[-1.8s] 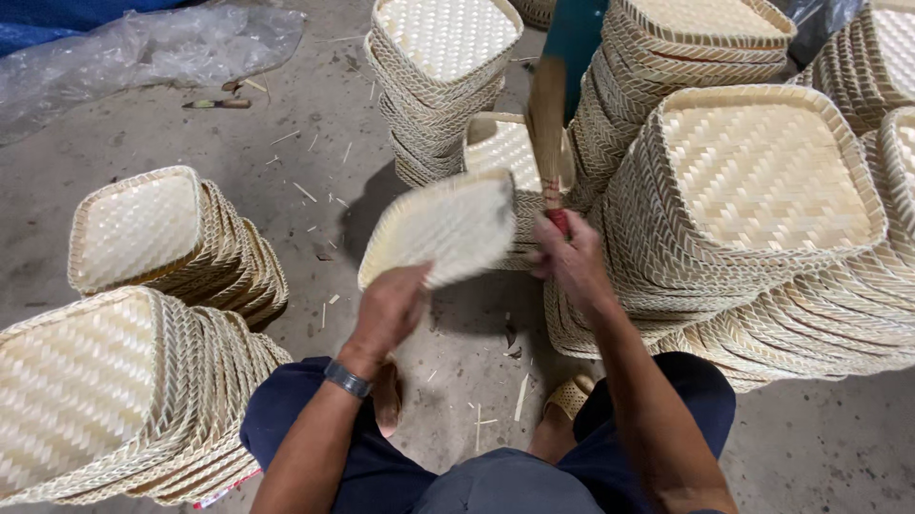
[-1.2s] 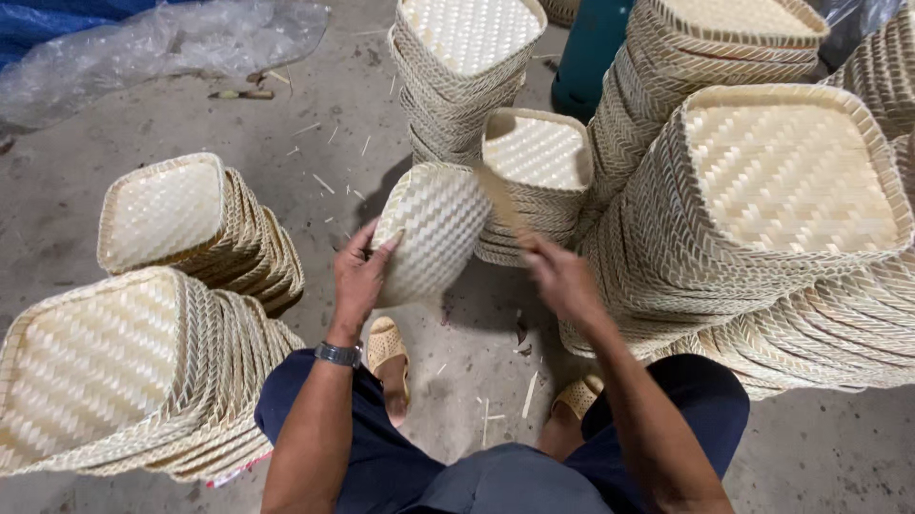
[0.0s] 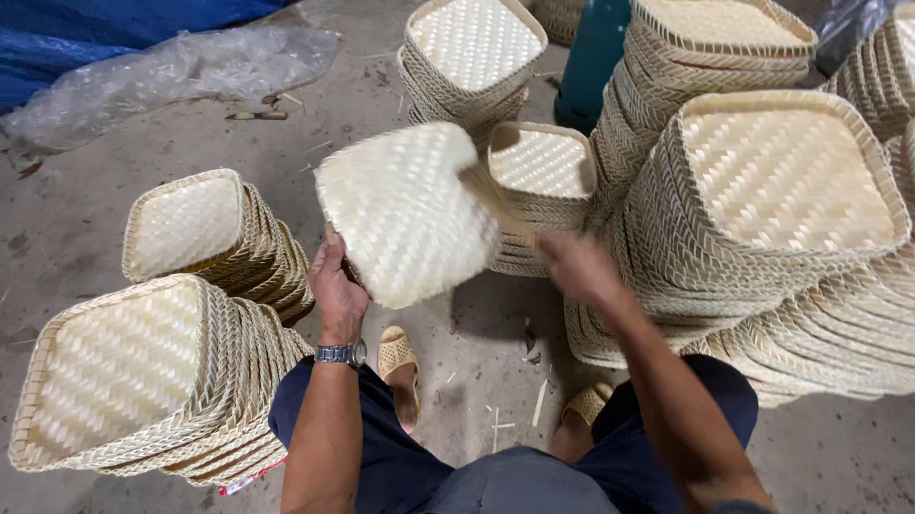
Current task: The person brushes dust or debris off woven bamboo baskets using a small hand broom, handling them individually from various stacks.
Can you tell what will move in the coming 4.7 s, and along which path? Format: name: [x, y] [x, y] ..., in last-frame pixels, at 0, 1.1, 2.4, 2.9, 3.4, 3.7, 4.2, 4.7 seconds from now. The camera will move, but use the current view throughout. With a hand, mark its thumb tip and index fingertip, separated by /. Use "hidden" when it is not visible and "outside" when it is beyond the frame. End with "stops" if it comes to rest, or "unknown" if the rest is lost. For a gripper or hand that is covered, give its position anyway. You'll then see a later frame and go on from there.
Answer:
small straw hand broom: [503, 211] [525, 348] [516, 366] [537, 319] [561, 266] [577, 231] [584, 167] [489, 159]
square woven bamboo basket: [407, 214] [540, 135] [539, 146] stops
square woven bamboo basket: [475, 40] [475, 40] [475, 40] [463, 16] [454, 2] [442, 135] [466, 232] [444, 232]
left hand: [334, 237]/[343, 233] [535, 193]/[545, 191] [491, 154]/[458, 144] [466, 80]/[464, 81] [452, 76]/[455, 72] [467, 228]/[474, 212] [453, 278]/[431, 240] [376, 231]/[386, 219]
right hand: [534, 253]/[528, 250] [545, 372]/[546, 368] [539, 393]/[542, 383] unknown

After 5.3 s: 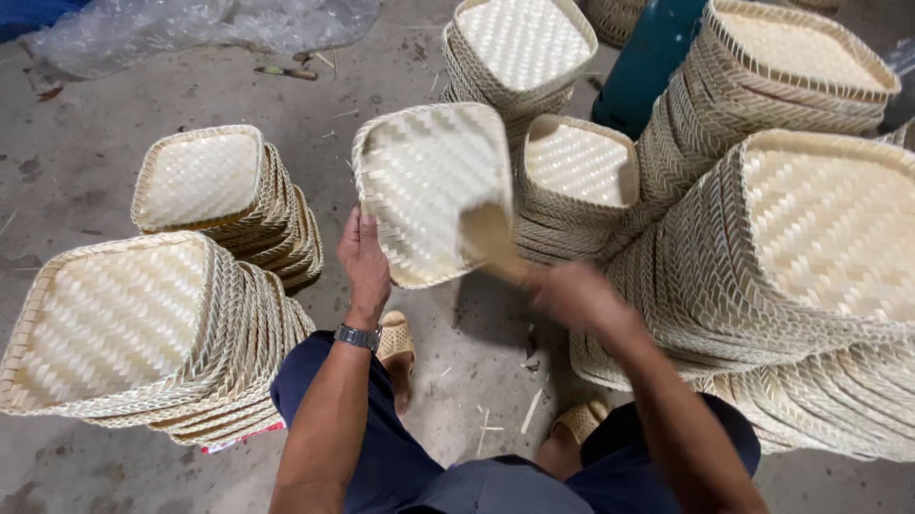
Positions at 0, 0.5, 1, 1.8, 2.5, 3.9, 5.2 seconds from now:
small straw hand broom: [499, 251] [604, 158] [558, 207] [532, 252] [526, 258] [607, 198] [590, 295]
square woven bamboo basket: [433, 194] [471, 221] [472, 260] [472, 289] [458, 239] [471, 249] [444, 209]
left hand: [372, 214]/[376, 196] [381, 224]/[397, 217] [503, 266]/[488, 237] [444, 270]/[440, 270] [400, 234]/[400, 240] [500, 327]/[506, 328] [412, 258]/[403, 244]
right hand: [542, 280]/[535, 267] [575, 229]/[584, 220] [516, 286]/[537, 270] [565, 315]/[565, 290] [552, 312]/[543, 293] [553, 268]/[562, 271] [597, 351]/[604, 330]

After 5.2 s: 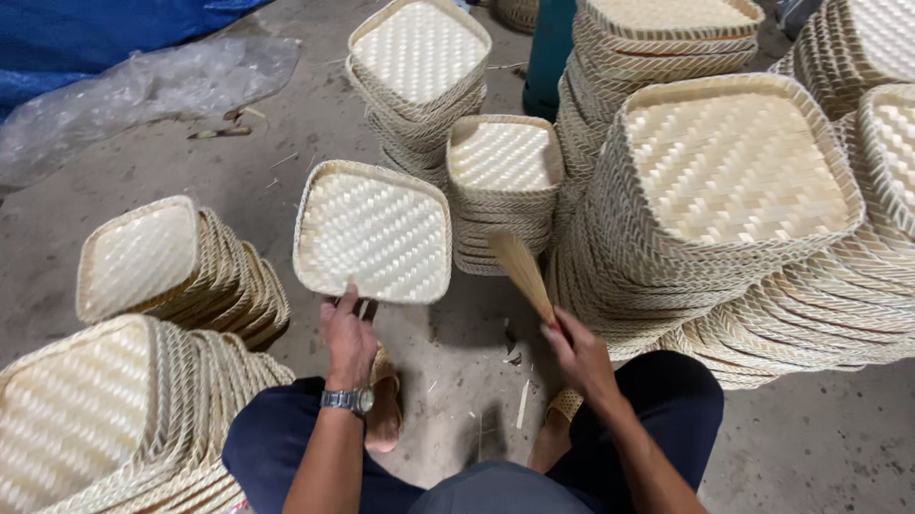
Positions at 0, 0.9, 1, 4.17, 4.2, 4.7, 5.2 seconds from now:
small straw hand broom: [530, 283] [501, 370] [495, 376] hidden hidden hidden hidden
square woven bamboo basket: [373, 233] [507, 149] [508, 151] [501, 157] stops
square woven bamboo basket: [419, 51] [419, 51] [419, 51] [412, 52] [412, 52] [411, 53] [399, 50]
left hand: [352, 287]/[343, 276] [489, 176]/[480, 176] [491, 175]/[480, 177] [402, 100]/[386, 105] [401, 98]/[385, 103] [389, 86]/[378, 93] [337, 80]/[333, 71]
right hand: [547, 334]/[552, 312] [523, 402]/[529, 396] [517, 406]/[526, 403] unknown

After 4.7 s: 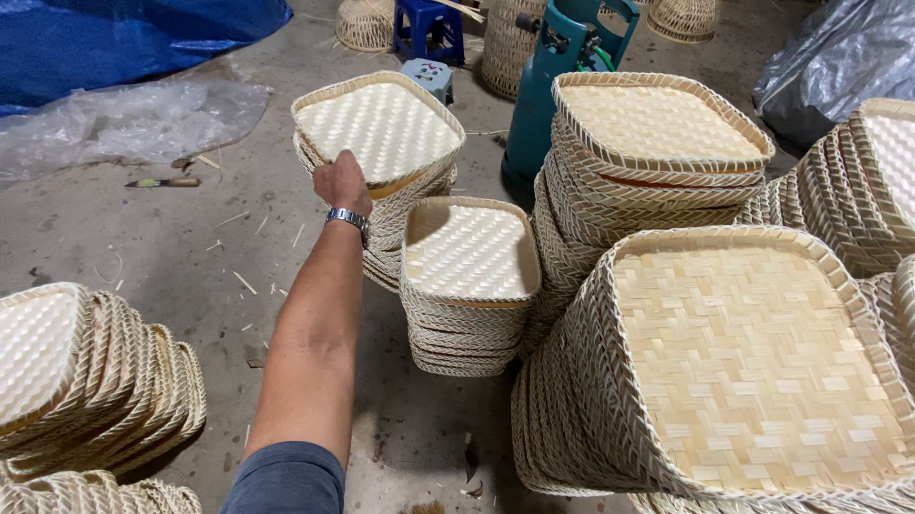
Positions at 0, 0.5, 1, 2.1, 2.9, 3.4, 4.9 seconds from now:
small straw hand broom: hidden hidden [435, 433] [437, 299] [313, 489] [274, 450] [334, 448]
square woven bamboo basket: [377, 130] [351, 142] [290, 379] [317, 463] [265, 398] [209, 396] [221, 405]
left hand: [349, 166]/[336, 171] [270, 177]/[269, 163] [183, 393]/[201, 370] [178, 434]/[173, 390] [184, 405]/[186, 373] [143, 423]/[139, 388] [159, 413]/[140, 383]

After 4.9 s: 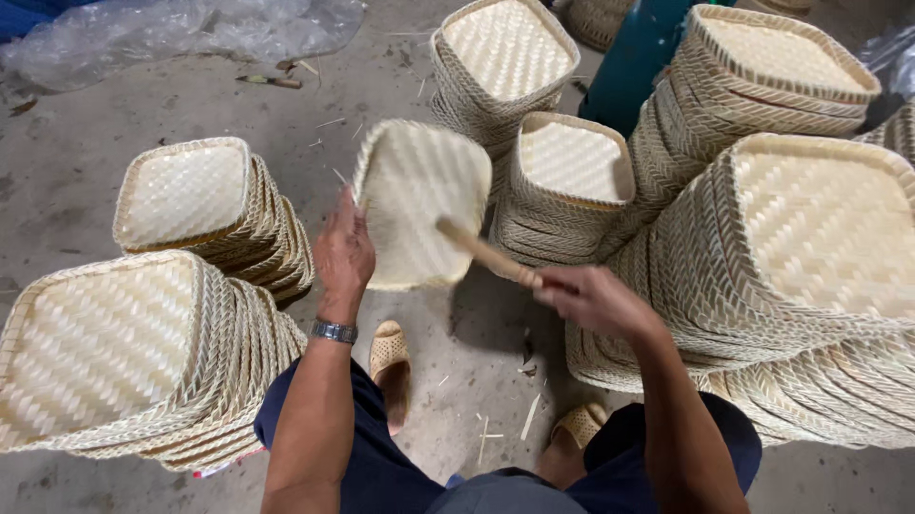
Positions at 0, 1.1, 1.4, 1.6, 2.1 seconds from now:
small straw hand broom: [489, 256] [511, 263] [474, 282] [533, 262] [547, 255]
square woven bamboo basket: [419, 204] [461, 288] [464, 351] [437, 311] [442, 274]
left hand: [360, 211]/[347, 189] [487, 289]/[485, 280] [461, 287]/[463, 280] [437, 260]/[442, 260] [393, 238]/[403, 228]
right hand: [540, 307]/[530, 290] [496, 326]/[509, 317] [484, 348]/[494, 331] [535, 325]/[544, 309] [566, 287]/[566, 289]

